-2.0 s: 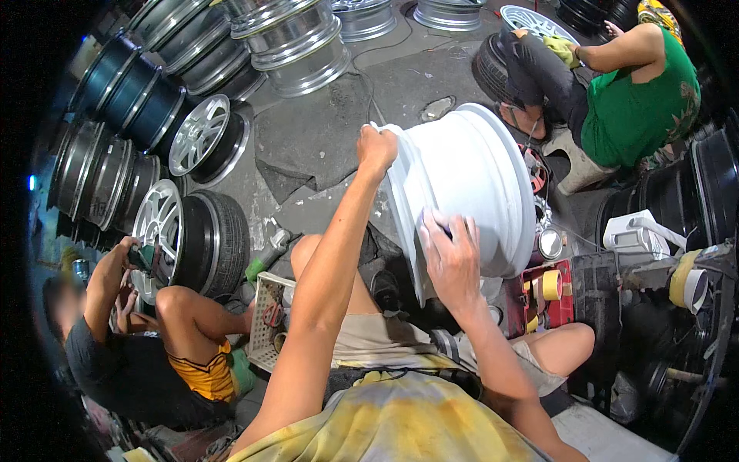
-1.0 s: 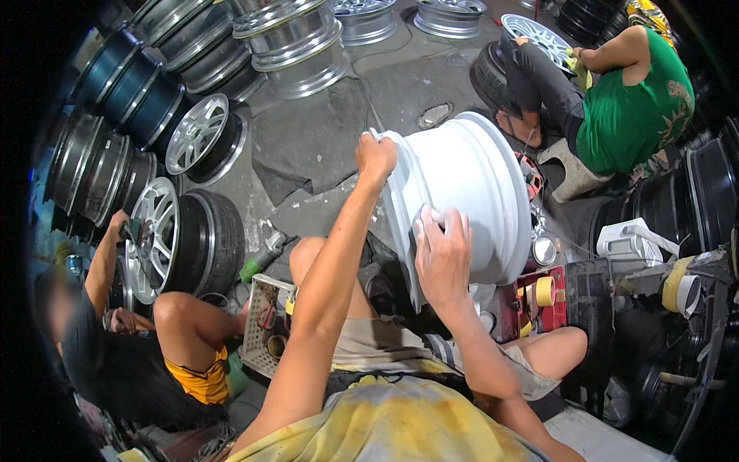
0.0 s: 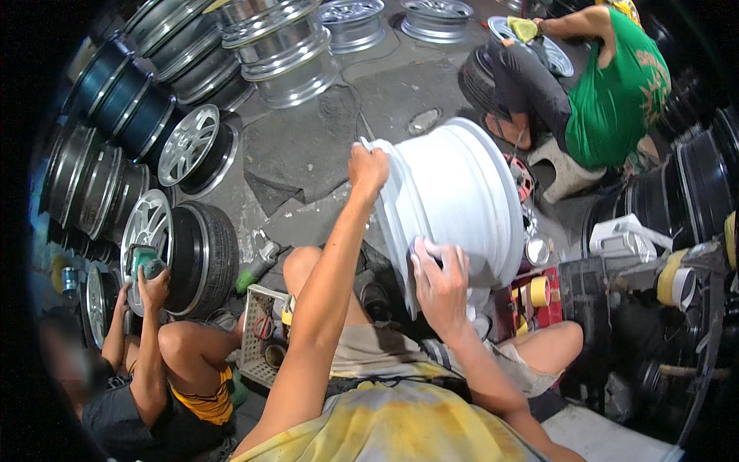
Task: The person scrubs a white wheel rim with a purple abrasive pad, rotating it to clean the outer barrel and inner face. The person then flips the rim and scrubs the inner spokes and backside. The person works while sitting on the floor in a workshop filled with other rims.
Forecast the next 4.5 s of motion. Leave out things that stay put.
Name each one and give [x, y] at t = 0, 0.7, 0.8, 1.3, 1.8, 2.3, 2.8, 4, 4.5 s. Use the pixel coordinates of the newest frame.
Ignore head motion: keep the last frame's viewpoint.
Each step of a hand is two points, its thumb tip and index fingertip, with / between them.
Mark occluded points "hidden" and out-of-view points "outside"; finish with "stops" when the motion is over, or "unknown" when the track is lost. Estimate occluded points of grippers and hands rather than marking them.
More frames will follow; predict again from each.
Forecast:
worn purple abrasive pad: [424, 248] [442, 254] [431, 253] [421, 240] [414, 240] [424, 227] [422, 229] [417, 248] [415, 234]
left hand: [373, 148]/[365, 150] [407, 214]/[359, 177] [382, 148]/[346, 139] [375, 141]/[366, 142] [377, 141]/[371, 143] [383, 145]/[375, 149] [380, 146]/[374, 147] [372, 143]/[364, 147] [374, 140]/[366, 143]
right hand: [416, 259]/[420, 241] [436, 256]/[441, 238] [424, 257]/[430, 238] [414, 250]/[423, 229] [412, 235]/[420, 219] [414, 234]/[422, 222] [415, 237]/[425, 216] [408, 253]/[414, 236] [408, 243]/[414, 228]

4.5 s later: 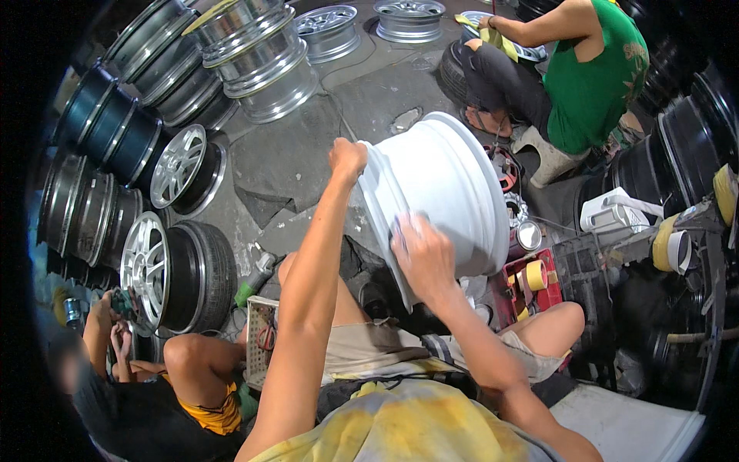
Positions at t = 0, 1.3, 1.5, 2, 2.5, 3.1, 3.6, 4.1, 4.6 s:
white wheel rim: [434, 201] [438, 201] [434, 201] [429, 204] [429, 200] [430, 208] [419, 200] stops
worn purple abrasive pad: [402, 228] [401, 220] [404, 235] [431, 157] [466, 274] [389, 234] [398, 208] [394, 225] [407, 225]
left hand: [355, 143]/[349, 147] [362, 144]/[353, 147] [360, 146]/[351, 149] [356, 137]/[342, 136] [427, 310]/[427, 294] [374, 252]/[402, 221] [395, 225]/[401, 193] [390, 240]/[395, 211] [399, 242]/[406, 213]
right hand: [396, 237]/[400, 222] [401, 230]/[402, 215] [403, 245]/[404, 229] [428, 158]/[428, 149] [461, 280]/[467, 280] [479, 180]/[490, 184] [466, 164]/[481, 168] [464, 168]/[483, 170] [465, 171]/[484, 172]

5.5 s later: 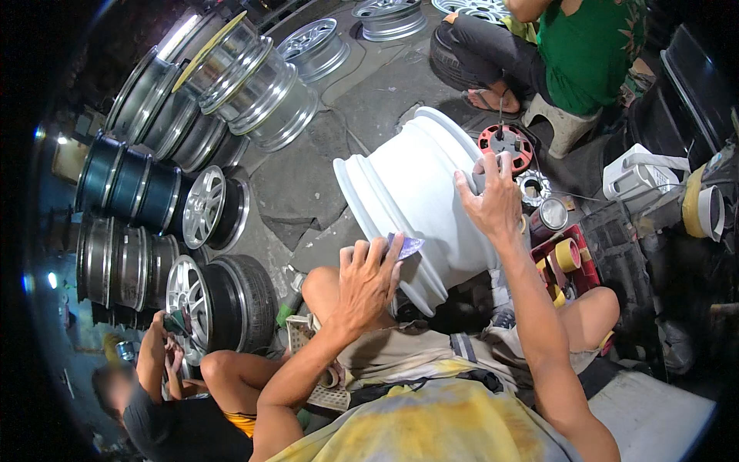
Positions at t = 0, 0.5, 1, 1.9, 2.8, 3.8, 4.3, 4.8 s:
worn purple abrasive pad: [404, 246] [406, 228] [410, 222] [405, 231] [414, 249] [411, 245] [413, 249] [417, 255]
left hand: [398, 266]/[398, 235] [401, 247]/[402, 217] [404, 244]/[402, 211] [401, 250]/[399, 218] [403, 264]/[404, 234] [401, 262]/[402, 232] [403, 265]/[401, 235] [403, 268]/[406, 242]

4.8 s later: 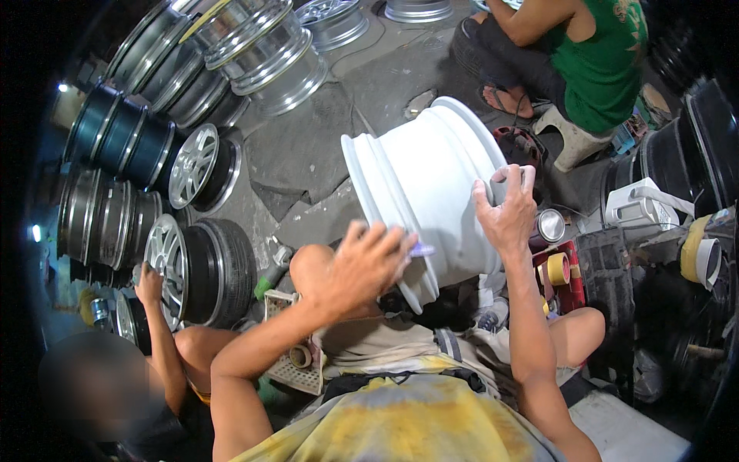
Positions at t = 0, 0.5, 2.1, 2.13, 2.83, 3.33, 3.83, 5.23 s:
white wheel rim: [430, 199] [430, 194] [448, 191] [446, 191] [434, 185] stops
worn purple abrasive pad: [419, 249] [457, 332] [411, 208] [411, 215] [474, 218] [477, 229] [407, 219] [396, 207]
left hand: [402, 261]/[409, 234] [449, 346]/[459, 319] [358, 134]/[354, 138] [356, 135]/[352, 139] [370, 120]/[344, 131] [372, 125]/[350, 136] [375, 124]/[351, 139] [368, 128]/[346, 138]
right hand: [484, 183]/[504, 177] [507, 237]/[519, 226] [400, 211]/[402, 194] [401, 219]/[403, 203] [471, 217]/[473, 219] [468, 223]/[463, 220] [403, 225]/[404, 208] [393, 220]/[398, 206]

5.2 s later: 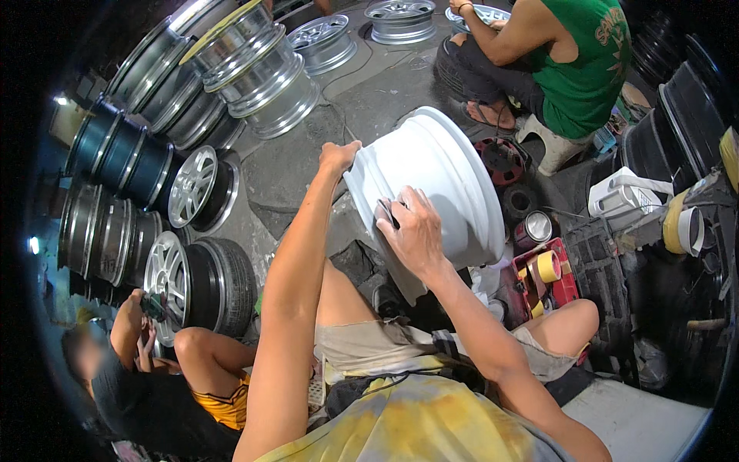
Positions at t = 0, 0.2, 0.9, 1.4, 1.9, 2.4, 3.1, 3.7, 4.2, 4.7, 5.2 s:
worn purple abrasive pad: [387, 213] [397, 219] [386, 210] [397, 217] [396, 233] [390, 228] [385, 218] [419, 257] [523, 272] hidden hidden
left hand: [359, 146]/[339, 157] [359, 146]/[340, 157] [361, 147]/[342, 157] [364, 149]/[343, 158] [355, 148]/[335, 157] [357, 150]/[337, 158] [361, 149]/[342, 157] [355, 142]/[342, 155] [383, 217]/[358, 197] [370, 188]/[355, 186] [367, 181]/[353, 184]
right hand: [385, 224]/[388, 211] [390, 224]/[394, 217] [389, 223]/[387, 209] [394, 230]/[393, 215] [390, 233]/[392, 219] [392, 238]/[394, 227] [391, 234]/[389, 214] [424, 264]/[423, 249] [517, 272]/[520, 275] [479, 285]/[494, 280] [468, 313]/[470, 307]

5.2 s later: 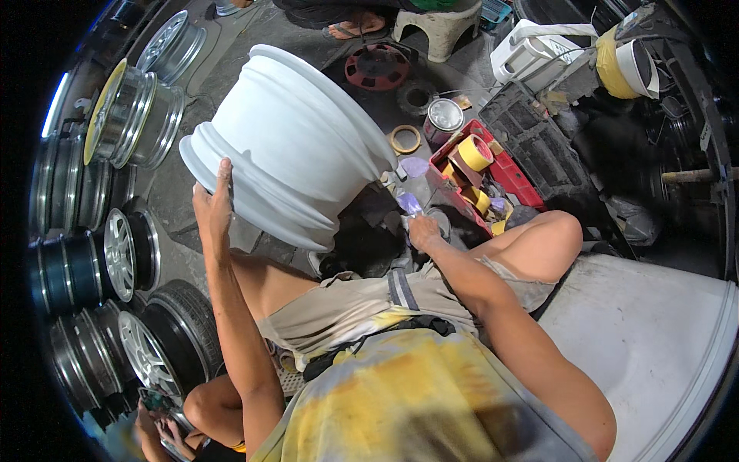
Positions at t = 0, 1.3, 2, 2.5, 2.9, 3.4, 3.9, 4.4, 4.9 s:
white wheel rim: [286, 146] [282, 152] [281, 150] [282, 146] [283, 140] [276, 143] [277, 142] [298, 146] [309, 142]
purple abrasive pad: [410, 204] [410, 204] [410, 204] [410, 204] [410, 204] [410, 204] [390, 204] [347, 203] [282, 195]
left hand: [225, 159]/[222, 168] [211, 138]/[205, 158] [211, 138]/[206, 157] [208, 137]/[205, 155] [207, 131]/[202, 151] [202, 134]/[198, 153] [217, 141]/[221, 149] [225, 145]/[215, 158] [208, 139]/[219, 147]
right hand: [415, 231]/[414, 224] [408, 262]/[409, 260] [407, 232]/[411, 212] [404, 208]/[411, 200] [392, 191]/[398, 189] [385, 221]/[390, 207] [399, 206]/[398, 208] [343, 206]/[344, 196] [277, 198]/[265, 177]

